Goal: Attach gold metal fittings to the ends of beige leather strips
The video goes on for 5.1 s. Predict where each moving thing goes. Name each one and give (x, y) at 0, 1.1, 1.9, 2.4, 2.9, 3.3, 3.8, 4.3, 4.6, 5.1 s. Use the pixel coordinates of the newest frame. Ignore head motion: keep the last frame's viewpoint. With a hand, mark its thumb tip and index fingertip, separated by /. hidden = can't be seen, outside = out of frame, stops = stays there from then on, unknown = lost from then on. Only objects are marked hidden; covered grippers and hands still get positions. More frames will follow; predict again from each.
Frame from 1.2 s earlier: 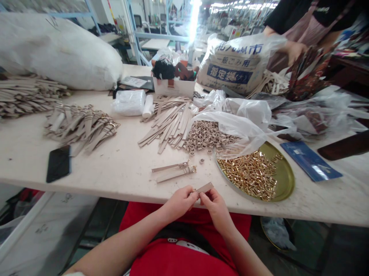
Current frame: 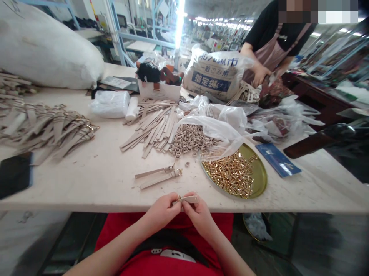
beige leather strip with gold fitting: (187, 199) (184, 186) (182, 176) (181, 182) (182, 185) (181, 186) (180, 188) (180, 197) (182, 193) (180, 200)
left hand: (179, 204)/(176, 209) (182, 190)/(180, 190) (177, 182)/(179, 184) (178, 185)/(178, 192) (181, 190)/(180, 197) (180, 190)/(179, 197) (175, 190)/(174, 187) (178, 193)/(176, 193) (180, 198)/(179, 197) (178, 204)/(180, 206)
right hand: (184, 202)/(184, 205) (185, 191)/(183, 193) (187, 171)/(186, 169) (185, 180)/(186, 177) (183, 186)/(184, 182) (182, 187)/(182, 187) (191, 183)/(184, 186) (180, 194)/(179, 196) (185, 188)/(188, 192) (186, 193)/(185, 197)

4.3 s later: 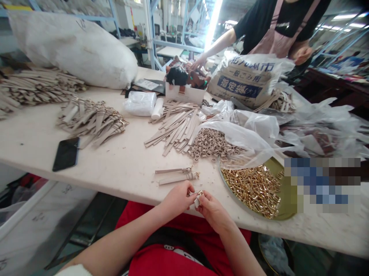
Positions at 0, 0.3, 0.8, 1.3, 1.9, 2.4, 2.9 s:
beige leather strip with gold fitting: (198, 199) (201, 195) (198, 202) (201, 210) stops
left hand: (196, 195)/(193, 194) (199, 200)/(197, 199) (197, 205)/(198, 208) (200, 213)/(200, 215) (199, 213)/(192, 223) (196, 210)/(192, 219) (197, 214)/(193, 226)
right hand: (199, 196)/(197, 197) (205, 191)/(206, 196) (204, 197)/(203, 200) (206, 206)/(203, 209) (206, 207)/(204, 209) (204, 207)/(202, 206) (203, 209)/(203, 214)

